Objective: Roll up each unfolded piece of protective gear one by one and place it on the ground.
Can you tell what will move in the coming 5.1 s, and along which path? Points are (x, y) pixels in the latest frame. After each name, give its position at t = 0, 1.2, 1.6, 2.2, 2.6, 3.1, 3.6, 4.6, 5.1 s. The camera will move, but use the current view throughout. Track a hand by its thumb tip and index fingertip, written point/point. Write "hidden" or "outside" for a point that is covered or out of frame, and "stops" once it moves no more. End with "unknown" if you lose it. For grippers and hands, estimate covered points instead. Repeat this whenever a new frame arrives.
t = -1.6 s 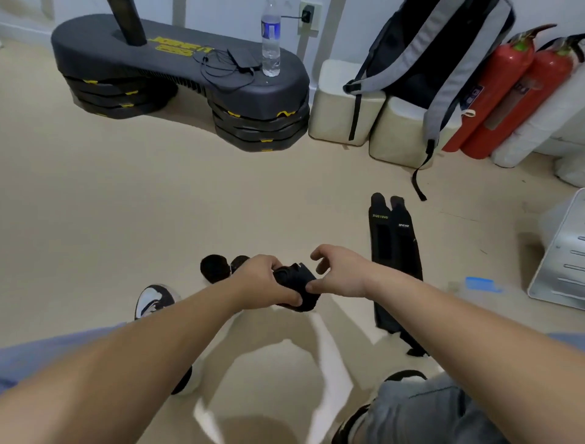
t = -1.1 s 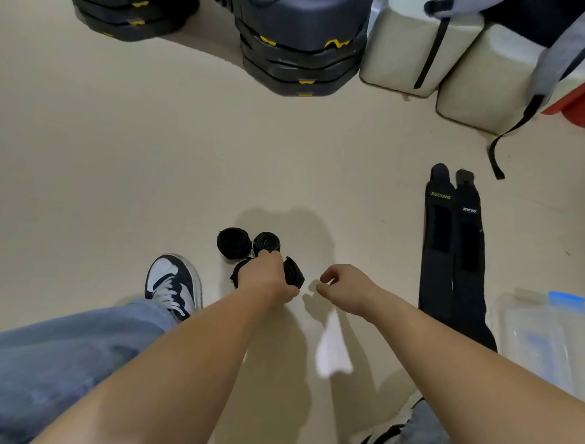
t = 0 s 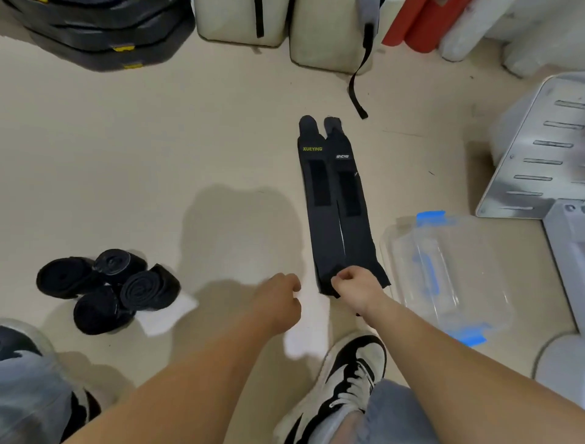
black wrist wrap with yellow logo: (321, 209) (296, 224) (280, 223) (143, 226) (148, 143) (187, 149) (157, 139) (171, 164) (160, 178)
left hand: (289, 296)/(296, 285) (285, 276)/(285, 278) (259, 242)/(263, 228) unknown
right hand: (339, 280)/(338, 285) (300, 267)/(295, 287) (277, 224)/(277, 220) unknown

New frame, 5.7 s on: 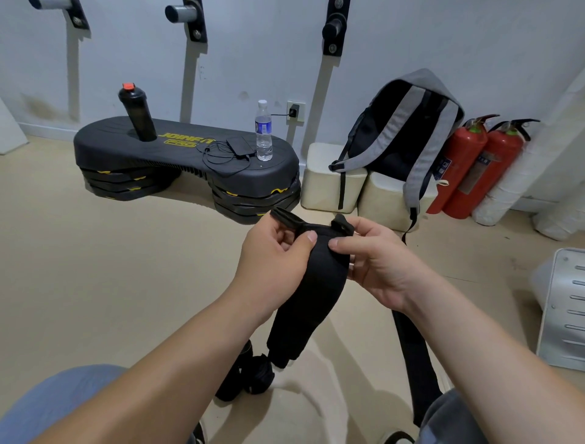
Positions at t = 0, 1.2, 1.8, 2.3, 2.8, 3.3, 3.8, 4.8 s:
black wrist wrap with yellow logo: (312, 284) (324, 290) (306, 300) (322, 289) (320, 294) (318, 292) (309, 298) (323, 297)
left hand: (310, 234)/(306, 229) (313, 226)/(310, 236) (309, 239)/(314, 236) (309, 262)/(330, 233) (314, 238)/(328, 230) (307, 232)/(311, 230) (311, 240)/(318, 242) (322, 234)/(329, 242)
right hand: (327, 247)/(326, 228) (331, 247)/(328, 240) (325, 216)/(321, 244) (326, 237)/(325, 250) (327, 232)/(325, 243) (333, 226)/(325, 223) (345, 245)/(344, 250) (323, 249)/(329, 256)

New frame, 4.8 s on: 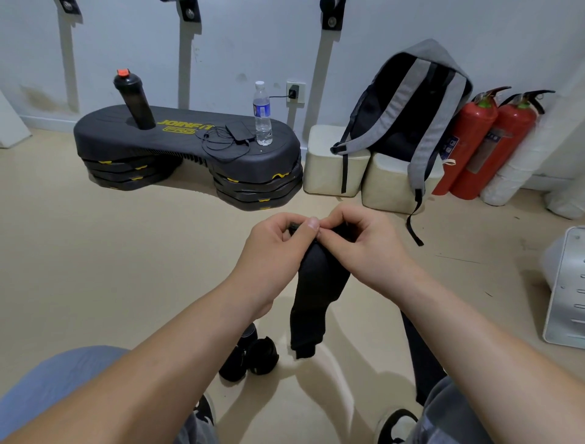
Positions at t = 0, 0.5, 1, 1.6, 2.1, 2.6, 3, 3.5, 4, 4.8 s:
black wrist wrap with yellow logo: (318, 279) (310, 280) (324, 278) (309, 284) (324, 265) (307, 274) (324, 260) (304, 275) (322, 255) (325, 264)
left hand: (316, 215)/(323, 224) (301, 223)/(309, 219) (312, 226)/(317, 222) (315, 222)/(321, 228) (315, 228)/(315, 210) (306, 208)/(314, 219) (311, 229)/(311, 205) (305, 209)/(311, 209) (301, 199)/(318, 215) (307, 202)/(313, 209)
right hand: (318, 231)/(324, 238) (321, 226)/(313, 207) (331, 231)/(327, 227) (321, 234)/(315, 221) (327, 225)/(314, 220) (326, 228)/(317, 213) (329, 217)/(317, 218) (320, 230)/(314, 210) (325, 224)/(320, 206) (325, 211)/(317, 220)

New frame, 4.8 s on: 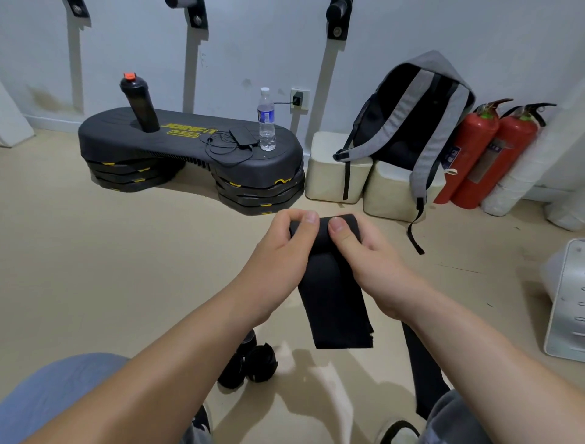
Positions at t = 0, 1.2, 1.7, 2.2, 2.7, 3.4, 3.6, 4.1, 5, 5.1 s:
black wrist wrap with yellow logo: (330, 273) (327, 268) (325, 258) (322, 256) (321, 253) (336, 239) (335, 236) (342, 234) (315, 237) (316, 236)
left hand: (313, 210)/(319, 217) (317, 223)/(316, 214) (315, 225)/(322, 215) (321, 230)/(315, 216) (317, 212)/(320, 228) (321, 251)/(305, 238) (330, 257)/(311, 249) (328, 263)/(323, 250) (306, 211)/(306, 229) (309, 216)/(301, 222)
right hand: (331, 219)/(322, 228) (333, 204)/(307, 215) (325, 239)/(321, 211) (325, 208)/(301, 232) (325, 220)/(311, 226) (352, 202)/(333, 215) (353, 203)/(334, 217) (355, 203)/(350, 209) (332, 244)/(308, 215) (329, 213)/(306, 218)

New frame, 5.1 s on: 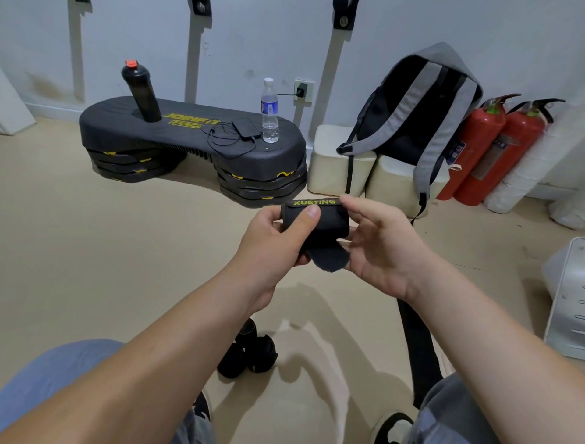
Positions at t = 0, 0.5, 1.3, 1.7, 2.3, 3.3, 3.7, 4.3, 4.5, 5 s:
black wrist wrap with yellow logo: (320, 228) (328, 230) (332, 270) (321, 295) (291, 311) (274, 322) stops
black wrist wrap with white logo: (420, 348) (420, 348) (420, 348) (420, 348) (420, 348) (419, 314) (416, 309) (376, 314) (378, 311) (389, 297)
left hand: (313, 207)/(305, 214) (331, 254)/(313, 217) (340, 294)/(321, 265) (330, 323)/(322, 281) (292, 319)/(281, 297) (373, 348)/(371, 344) (373, 357)/(371, 352) (351, 358)/(345, 364) (361, 352)/(362, 358) (374, 291)/(379, 289)
right hand: (334, 205)/(310, 210) (337, 196)/(315, 217) (325, 259)/(323, 255) (318, 275)/(311, 286) (305, 300)/(303, 316) (419, 356)/(417, 363) (399, 369)/(407, 359) (368, 358)/(365, 371) (367, 353)/(361, 372) (376, 277)/(370, 284)

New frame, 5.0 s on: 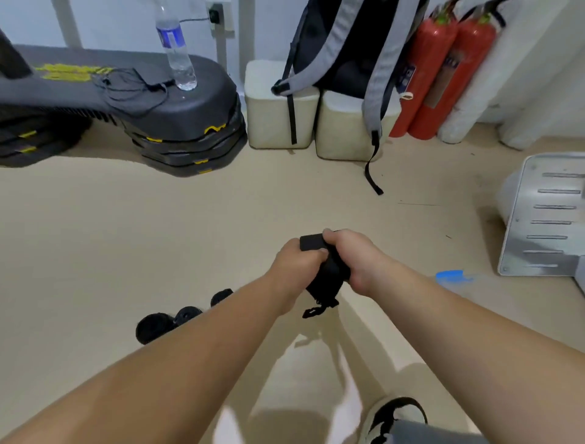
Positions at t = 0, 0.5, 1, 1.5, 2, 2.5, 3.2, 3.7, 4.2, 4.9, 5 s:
black wrist wrap with white logo: (324, 271) hidden (177, 290) (220, 212) (205, 253) (64, 257) hidden (97, 305) (43, 416) (206, 274) (198, 290)
left hand: (321, 255)/(327, 252) (253, 190)/(250, 207) (215, 220)/(271, 189) (260, 219)/(274, 229) (274, 248)/(275, 197) (217, 175)/(218, 185) (195, 192)/(201, 222) (207, 169)/(223, 214) (196, 190)/(229, 184) (206, 165)/(257, 162) (207, 157)/(252, 184)
right hand: (323, 237)/(318, 246) (270, 176)/(252, 189) (256, 186)/(242, 203) (269, 194)/(248, 205) (267, 173)/(247, 197) (278, 197)/(256, 196) (251, 172)/(245, 194) (247, 168)/(242, 185) (239, 192)/(221, 175) (254, 149)/(242, 159) (253, 151)/(246, 161)

